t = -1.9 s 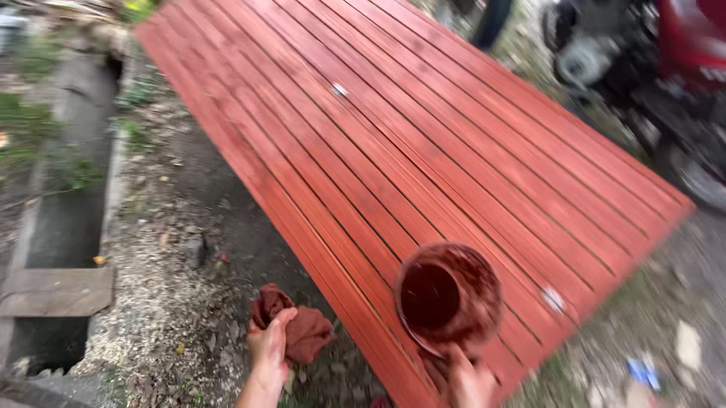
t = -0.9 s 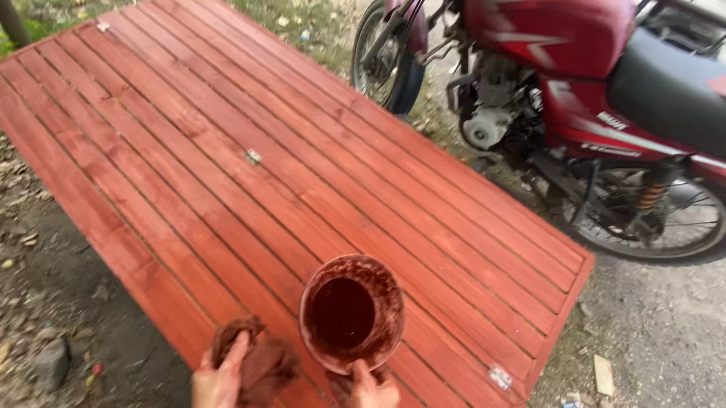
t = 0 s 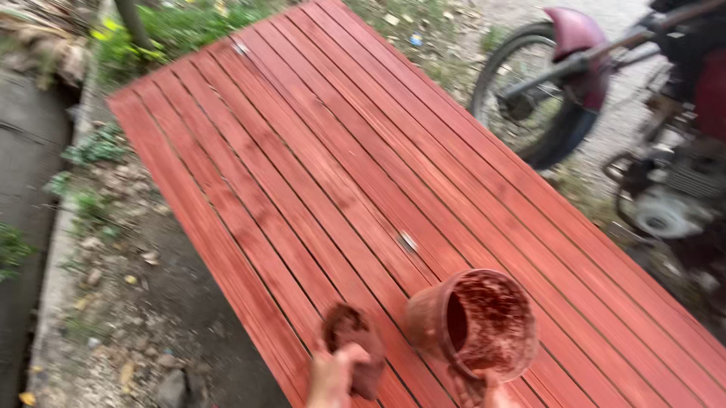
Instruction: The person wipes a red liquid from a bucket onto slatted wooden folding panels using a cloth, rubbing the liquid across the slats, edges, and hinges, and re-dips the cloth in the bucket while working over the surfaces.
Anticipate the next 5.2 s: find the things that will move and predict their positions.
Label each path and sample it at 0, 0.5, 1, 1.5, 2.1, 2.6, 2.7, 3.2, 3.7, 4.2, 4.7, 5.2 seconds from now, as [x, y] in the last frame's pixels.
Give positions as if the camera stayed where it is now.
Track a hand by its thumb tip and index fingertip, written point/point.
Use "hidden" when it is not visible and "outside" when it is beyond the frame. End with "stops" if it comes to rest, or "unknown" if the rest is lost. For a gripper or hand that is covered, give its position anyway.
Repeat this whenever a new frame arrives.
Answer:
red-stained plastic bucket: [472, 324] [447, 219] [448, 226] [447, 236] stops
reddish-brown cloth: [354, 346] [378, 275] [369, 272] [339, 306] [371, 277] [373, 281] [355, 268] [359, 268] [349, 274] [340, 297] [325, 347] outside
left hand: [357, 344]/[334, 327] [381, 274]/[367, 249] [372, 245]/[369, 244] [350, 235]/[358, 236] [345, 239]/[352, 224] [363, 341]/[384, 237] [373, 287]/[387, 257] [337, 227]/[336, 215] [336, 245]/[367, 235] [305, 231]/[343, 220] [324, 283]/[346, 312] [297, 390]/[301, 344]
right hand: [477, 352]/[470, 352] [444, 264]/[443, 269] [457, 280]/[444, 286] [400, 310]/[365, 277] [440, 265]/[437, 265] [398, 236]/[404, 236] [390, 230]/[398, 228] [426, 300]/[457, 302] [408, 273]/[385, 256] [387, 292]/[387, 290] [375, 360]/[378, 348] outside

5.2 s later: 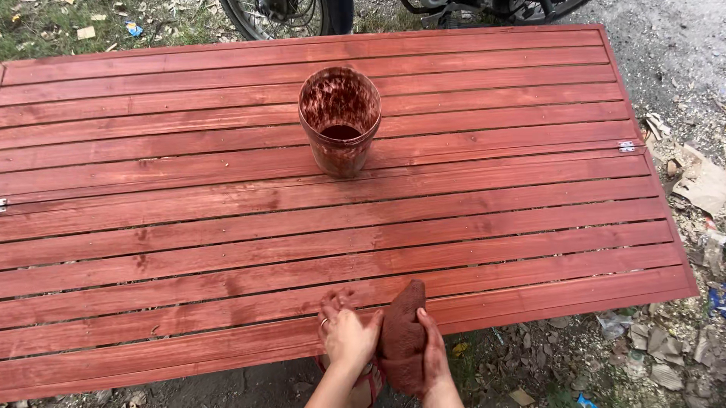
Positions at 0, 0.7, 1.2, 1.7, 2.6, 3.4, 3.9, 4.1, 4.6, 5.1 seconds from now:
reddish-brown cloth: [402, 335] [408, 292] [261, 312] [41, 352] [288, 313] [433, 313] [261, 342] [180, 351] outside [128, 336]
left hand: [379, 309]/[346, 290] [214, 326]/[202, 315] [99, 370]/[87, 363] outside [220, 355]/[212, 342] [303, 348]/[299, 335] [172, 370]/[160, 365] [97, 403]/[85, 396] outside [27, 397]/[14, 396]
right hand: [420, 300]/[401, 298] [392, 292]/[414, 274] [247, 326]/[266, 303] [4, 369]/[40, 328] [280, 330]/[284, 306] [425, 325]/[434, 308] [245, 362]/[260, 336] [165, 376]/[177, 346] outside [135, 353]/[117, 334]

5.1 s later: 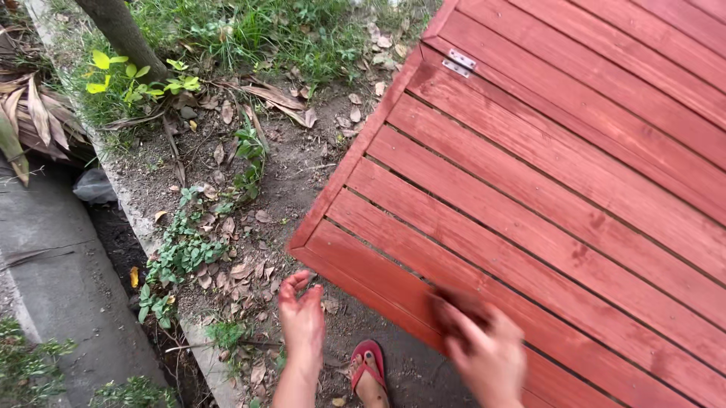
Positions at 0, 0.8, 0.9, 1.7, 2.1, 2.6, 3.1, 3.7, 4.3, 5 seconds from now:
reddish-brown cloth: [459, 315] [311, 217] [329, 228] [451, 272] [338, 208] [566, 330] [425, 226] [411, 229] [677, 407] outside
left hand: [318, 287]/[306, 275] [296, 307]/[286, 292] [320, 298]/[310, 284] [352, 298]/[345, 284] [303, 284]/[293, 272] [367, 263]/[363, 250] [328, 244]/[325, 231] [364, 234]/[366, 219] [533, 373]/[540, 359] [592, 397]/[598, 387]
right hand: [453, 337]/[454, 307] [295, 226]/[294, 216] [324, 243]/[319, 231] [438, 288]/[434, 270] [304, 208]/[304, 197] [548, 336]/[561, 328] [407, 234]/[417, 223] [398, 244]/[407, 225] [657, 407]/[671, 405] outside

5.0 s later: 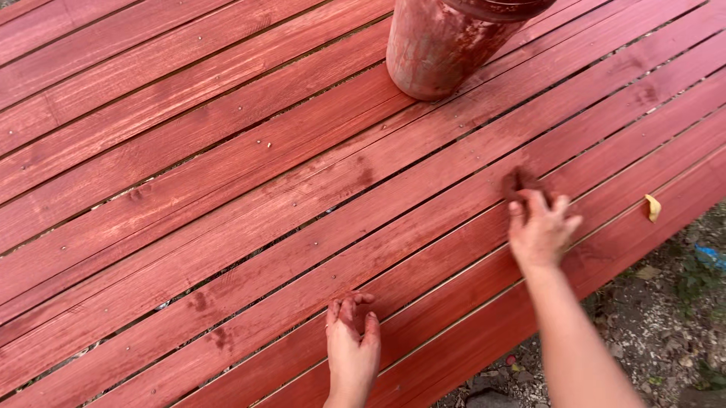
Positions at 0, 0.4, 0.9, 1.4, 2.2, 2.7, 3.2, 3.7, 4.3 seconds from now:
reddish-brown cloth: [525, 193] [400, 262] outside outside [426, 289] [488, 210] [475, 227] [475, 227] [511, 161]
small yellow leaf: [652, 207] [652, 207] [652, 207] [652, 207] [652, 207] [652, 207] [637, 226] hidden hidden
left hand: [370, 316]/[367, 302] [310, 326]/[306, 312] outside outside [404, 326]/[406, 304] [500, 243]/[495, 220] [570, 279]/[570, 256] [558, 262]/[564, 243] [400, 228]/[406, 210]
right hand: [514, 201]/[523, 192] [384, 277]/[398, 269] outside/[165, 402] outside/[173, 398] [430, 300]/[442, 263] [511, 224]/[542, 201] [581, 242]/[606, 232] [575, 263]/[619, 259] [493, 169]/[523, 131]

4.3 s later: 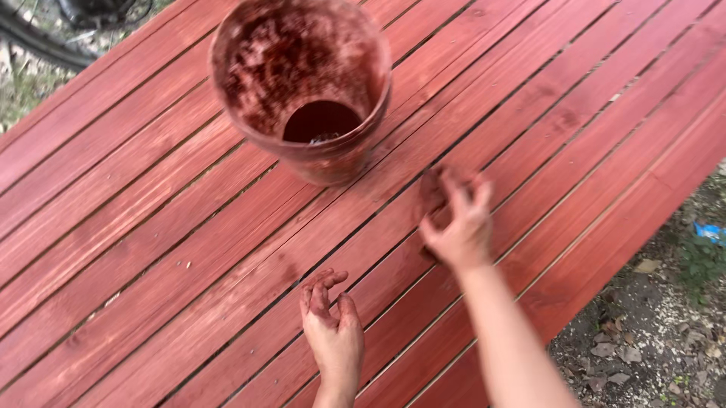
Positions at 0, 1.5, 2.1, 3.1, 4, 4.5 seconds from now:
reddish-brown cloth: [438, 210] outside [205, 349] outside outside outside
left hand: [342, 300]/[343, 280] outside outside outside outside outside
right hand: [426, 216]/[446, 174] outside [220, 353]/[216, 327] outside outside outside

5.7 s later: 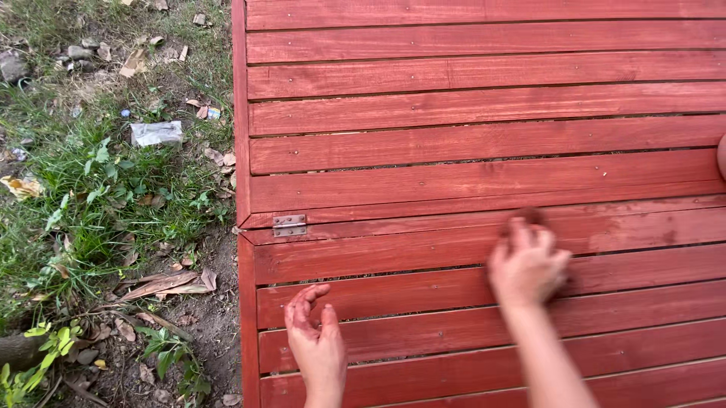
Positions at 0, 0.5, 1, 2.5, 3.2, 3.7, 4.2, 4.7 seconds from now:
reddish-brown cloth: [529, 252] [281, 314] [586, 267] [725, 297] [485, 271] [533, 228] outside [708, 248]
left hand: [328, 309]/[325, 289] [239, 306]/[226, 290] [372, 313]/[372, 295] [581, 348]/[581, 332] [492, 303]/[490, 282] [541, 282]/[532, 261] [648, 265]/[645, 250] [602, 277]/[596, 261]
right hand: [504, 245]/[515, 222] [224, 306]/[226, 283] [569, 267]/[582, 244] [705, 294]/outside [463, 287]/[475, 257] [525, 254]/[523, 224] [705, 255]/[715, 237] [684, 255]/[706, 239]

